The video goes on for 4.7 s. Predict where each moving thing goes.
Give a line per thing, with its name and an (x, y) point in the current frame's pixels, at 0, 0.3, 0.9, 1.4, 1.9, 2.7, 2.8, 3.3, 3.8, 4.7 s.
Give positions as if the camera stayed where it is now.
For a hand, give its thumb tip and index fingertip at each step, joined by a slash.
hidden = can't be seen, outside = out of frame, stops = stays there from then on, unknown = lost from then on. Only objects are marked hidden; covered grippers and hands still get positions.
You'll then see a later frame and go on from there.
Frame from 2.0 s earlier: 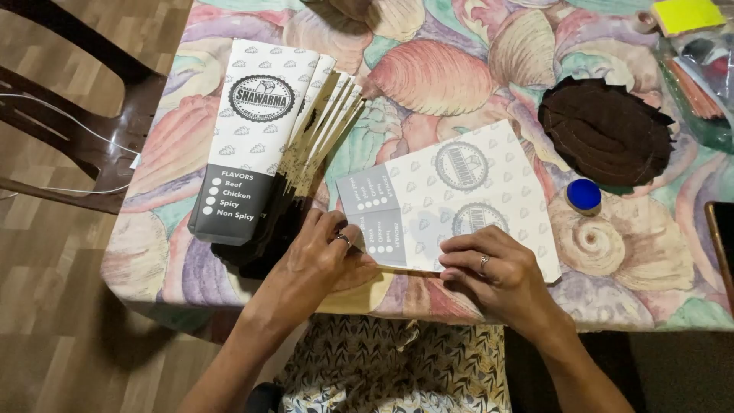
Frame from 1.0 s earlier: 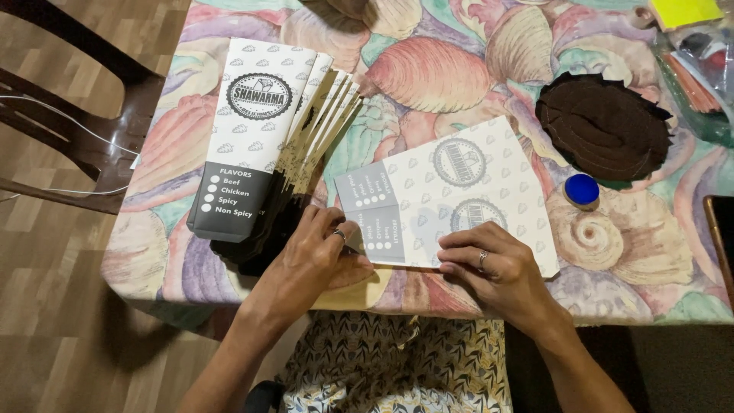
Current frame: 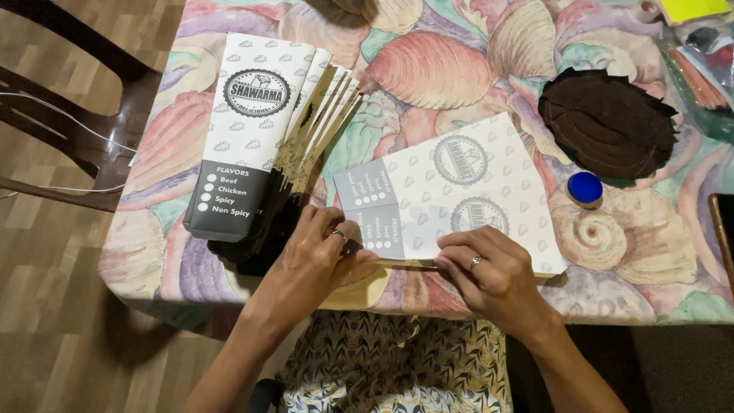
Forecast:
right hand: (436, 256)/(440, 260) (433, 258)/(439, 261) (435, 262)/(439, 260) (437, 266)/(440, 258) (437, 263)/(439, 256) (425, 260)/(430, 257) (425, 259)/(429, 258) (423, 258)/(429, 257) (417, 262)/(424, 257) (409, 258)/(411, 258)

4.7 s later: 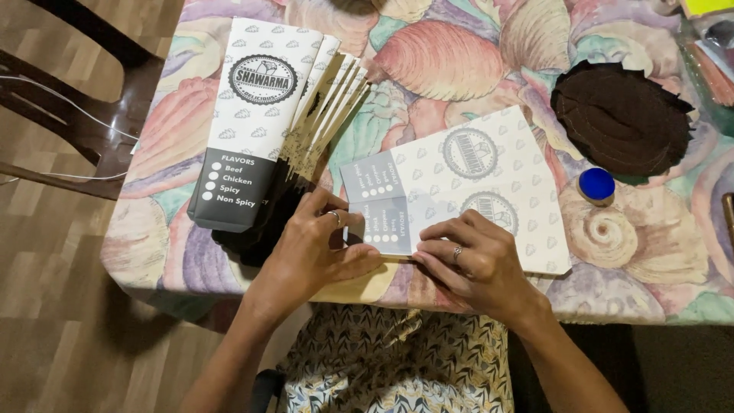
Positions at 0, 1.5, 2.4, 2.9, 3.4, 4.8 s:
left hand: (378, 256)/(359, 226) (377, 249)/(361, 223) (381, 257)/(362, 225) (379, 257)/(362, 223) (377, 245)/(361, 222) (379, 251)/(373, 245)

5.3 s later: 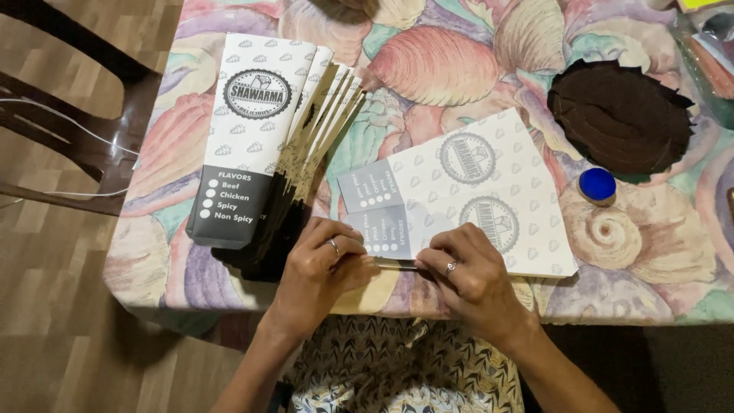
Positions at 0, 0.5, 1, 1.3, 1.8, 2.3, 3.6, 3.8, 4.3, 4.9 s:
left hand: (372, 255)/(362, 255) (368, 243)/(360, 245) (366, 233)/(356, 239) (398, 274)/(380, 263) (408, 294)/(411, 249) (452, 331)/(433, 246) (424, 278)/(459, 241) (419, 277)/(456, 244) (407, 277)/(455, 246) (401, 281)/(452, 247)
right hand: (417, 260)/(423, 264) (418, 252)/(423, 248) (414, 249)/(420, 248) (417, 254)/(417, 249) (458, 257)/(468, 252) (456, 260)/(463, 253) (513, 254)/(521, 250) (513, 252)/(519, 248) (526, 247)/(537, 245) (588, 215)/(604, 203)

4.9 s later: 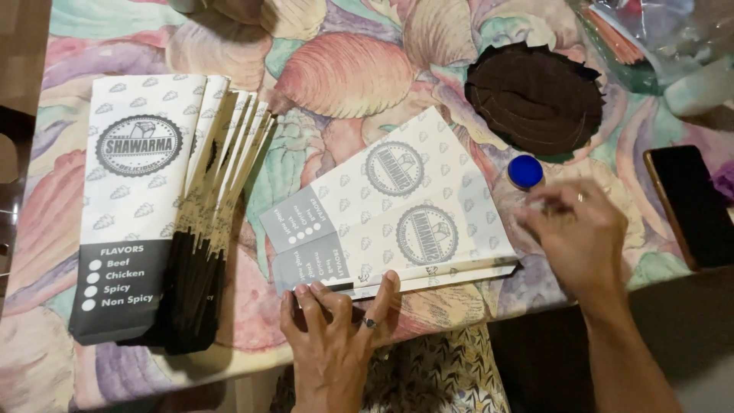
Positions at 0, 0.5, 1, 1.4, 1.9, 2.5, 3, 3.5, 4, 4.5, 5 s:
printed shawarma paper wrapper: (390, 211) (388, 213) (382, 215) (384, 214) (379, 221) (374, 224) (380, 229) (380, 231) (385, 227) stops
small jar with blue lid: (525, 172) (422, 278) (405, 293) (492, 272) (438, 280) (341, 302) (344, 295) (265, 306) (267, 299) (246, 306) (246, 306)
left hand: (346, 318)/(388, 277) (350, 317)/(384, 278) (354, 312)/(379, 278) (347, 316)/(382, 279) (351, 316)/(344, 290) (343, 312)/(343, 291) (388, 318)/(357, 292) (295, 315)/(274, 295) (292, 310)/(275, 283) (323, 315)/(315, 295) (316, 309)/(317, 298)
right hand: (518, 212)/(530, 199) (410, 307)/(408, 273) (398, 318)/(396, 290) (476, 291)/(478, 271) (426, 314)/(425, 286) (363, 308)/(336, 273) (405, 310)/(394, 293) (407, 310)/(400, 298) (410, 309)/(403, 294) (410, 309)/(400, 291) (406, 301)/(402, 289)

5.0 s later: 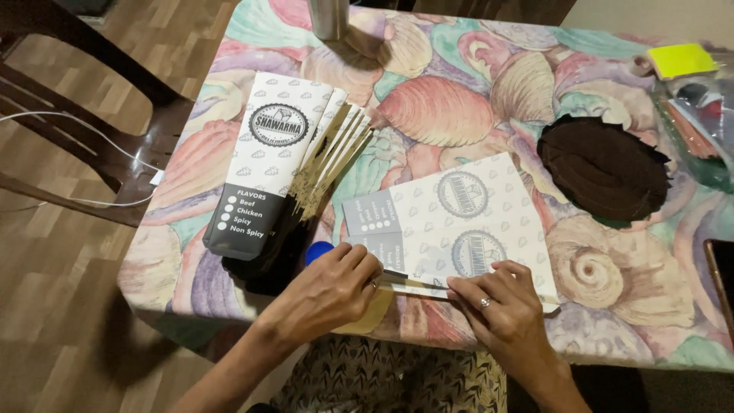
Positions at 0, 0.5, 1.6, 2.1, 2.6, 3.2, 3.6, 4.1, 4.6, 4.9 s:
printed shawarma paper wrapper: (450, 229) (452, 229) (445, 222) (445, 237) (443, 246) (451, 249) (447, 252) stops
left hand: (369, 283)/(372, 274) (428, 311)/(420, 285) (439, 313)/(407, 257) (442, 317)/(407, 260) (436, 310)/(407, 267) (382, 269)/(387, 256) (376, 270)/(380, 272) (372, 276)/(377, 266) (386, 278)/(386, 278) (390, 271)/(395, 270)
right hand: (449, 295)/(450, 281) (448, 291)/(451, 279) (437, 281)/(442, 270) (439, 173)/(442, 170) (436, 275)/(434, 261) (444, 277)/(438, 268) (489, 301)/(488, 286) (516, 301)/(512, 289) (507, 299)/(506, 289) (515, 311)/(514, 301)

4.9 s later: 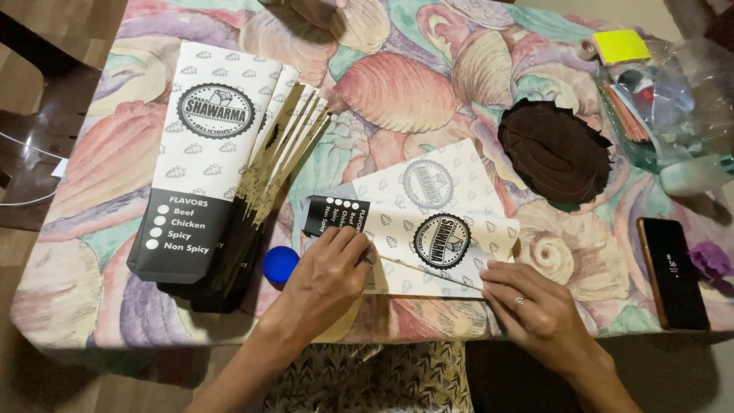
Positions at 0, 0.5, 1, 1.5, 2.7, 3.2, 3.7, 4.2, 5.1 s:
printed shawarma paper wrapper: (411, 237) (413, 237) (410, 235) (410, 236) (395, 231) (400, 231) (405, 229) (402, 235) (342, 98)
small jar with blue lid: (281, 265) (281, 265) (281, 265) (274, 264) (483, 220) hidden hidden hidden (528, 220)
left hand: (356, 263)/(361, 262) (363, 267)/(363, 264) (418, 310)/(409, 258) (420, 320)/(412, 270) (384, 276)/(402, 256) (422, 336)/(406, 257) (428, 328)/(412, 255) (429, 352)/(404, 261) (246, 109)/(252, 114)
right hand: (483, 296)/(482, 287) (480, 295)/(477, 282) (467, 293)/(449, 276) (258, 294)/(270, 275) (478, 237)/(467, 214) (370, 219)/(349, 200) (364, 213)/(349, 200) (488, 226)/(486, 205) (522, 231)/(522, 212)

